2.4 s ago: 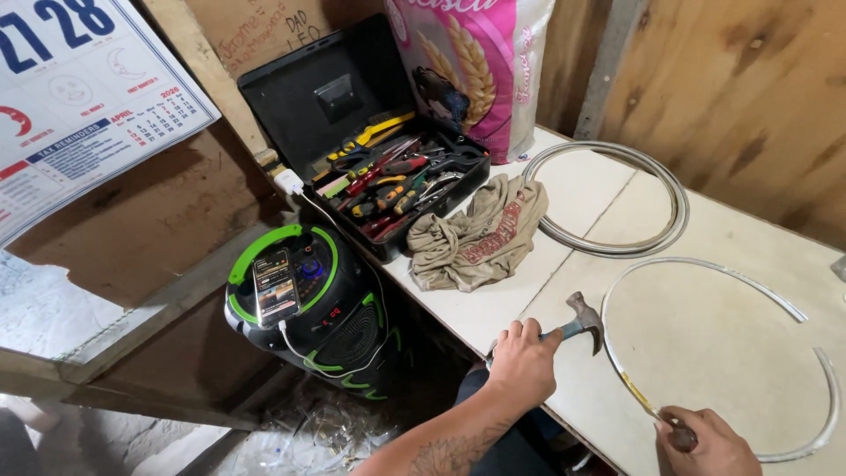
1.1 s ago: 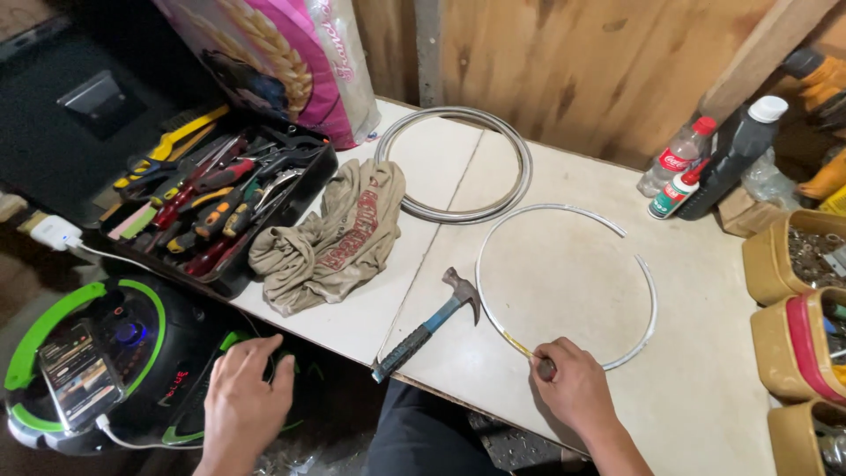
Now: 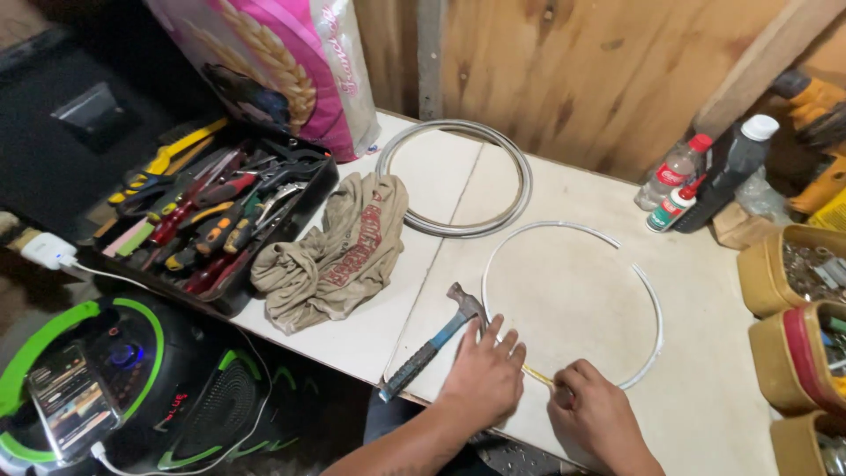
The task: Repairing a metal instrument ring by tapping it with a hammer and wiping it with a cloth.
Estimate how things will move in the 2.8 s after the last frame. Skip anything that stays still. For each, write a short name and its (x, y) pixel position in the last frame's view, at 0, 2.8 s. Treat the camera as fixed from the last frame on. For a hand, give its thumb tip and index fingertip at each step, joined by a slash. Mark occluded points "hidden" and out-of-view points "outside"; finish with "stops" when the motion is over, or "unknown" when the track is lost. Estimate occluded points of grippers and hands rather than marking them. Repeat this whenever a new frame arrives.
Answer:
left hand: (523, 371)/(522, 342) (40, 384)/(47, 362)

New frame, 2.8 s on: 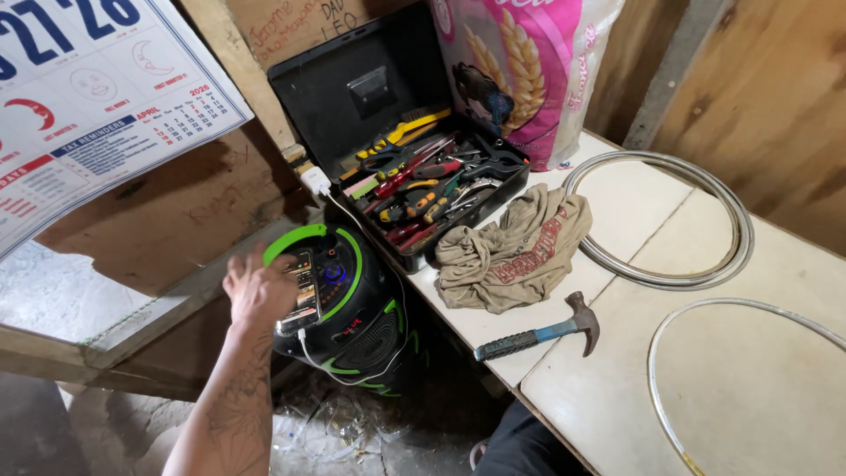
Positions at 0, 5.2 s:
beige cloth with red print: (516, 249) (504, 218)
left hand: (288, 274)/(292, 261) (491, 219)/(480, 204)

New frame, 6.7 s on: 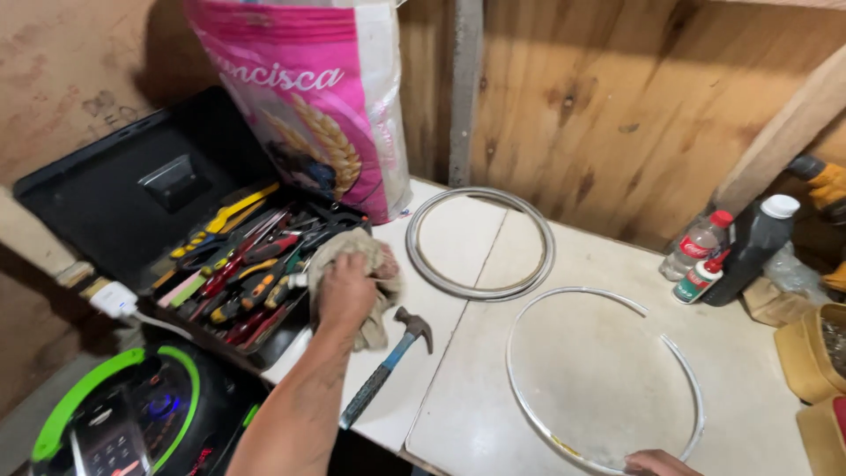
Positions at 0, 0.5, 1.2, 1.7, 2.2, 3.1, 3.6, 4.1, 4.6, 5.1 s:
claw hammer with blue and black handle: (389, 364) (389, 364) (389, 364) (389, 364) (389, 364) (389, 364) (397, 371) (417, 376) stops
thin split metal ring: (605, 382) (644, 340) (683, 299) (651, 335) (626, 395) (609, 399) stops
beige cloth with red print: (357, 280) (589, 398) (668, 444) (430, 425) (404, 381) (359, 306) (354, 317) (355, 319) (346, 328) (345, 334)
small screwdriver with dark red handle: hidden (733, 359) (769, 357) (711, 399) (637, 460) (623, 462) (615, 463) outside (649, 471) (663, 470)
left hand: (365, 278)/(360, 261) (570, 454)/(575, 422) (670, 454)/(673, 423) (427, 466)/(428, 410) unknown
right hand: outside/(624, 461) (694, 343)/(702, 338) (723, 341)/(733, 337) (675, 392)/(678, 381) (619, 462)/(620, 447) (652, 472)/(656, 457) (589, 464)/(595, 445) (586, 467)/(589, 459) (619, 455)/(613, 447) (672, 439)/(651, 431)

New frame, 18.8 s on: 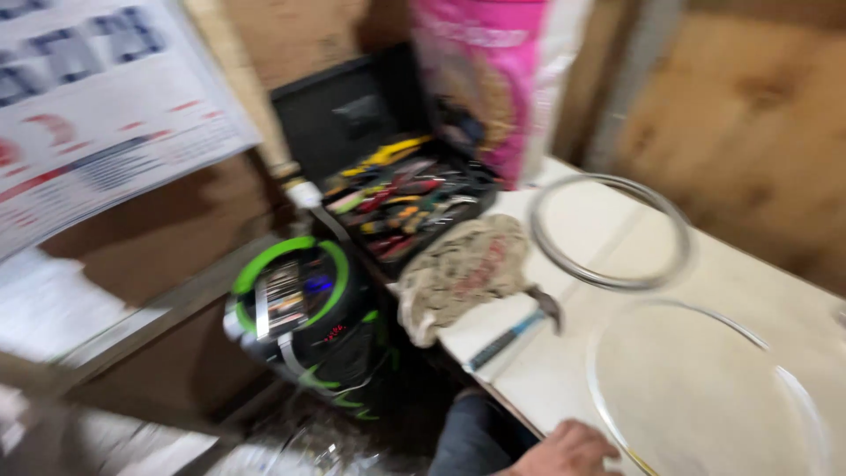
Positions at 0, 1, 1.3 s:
left hand: outside/(614, 453) (570, 388)/(576, 368) (634, 467)/(639, 426)
right hand: (766, 435)/(754, 449) outside outside

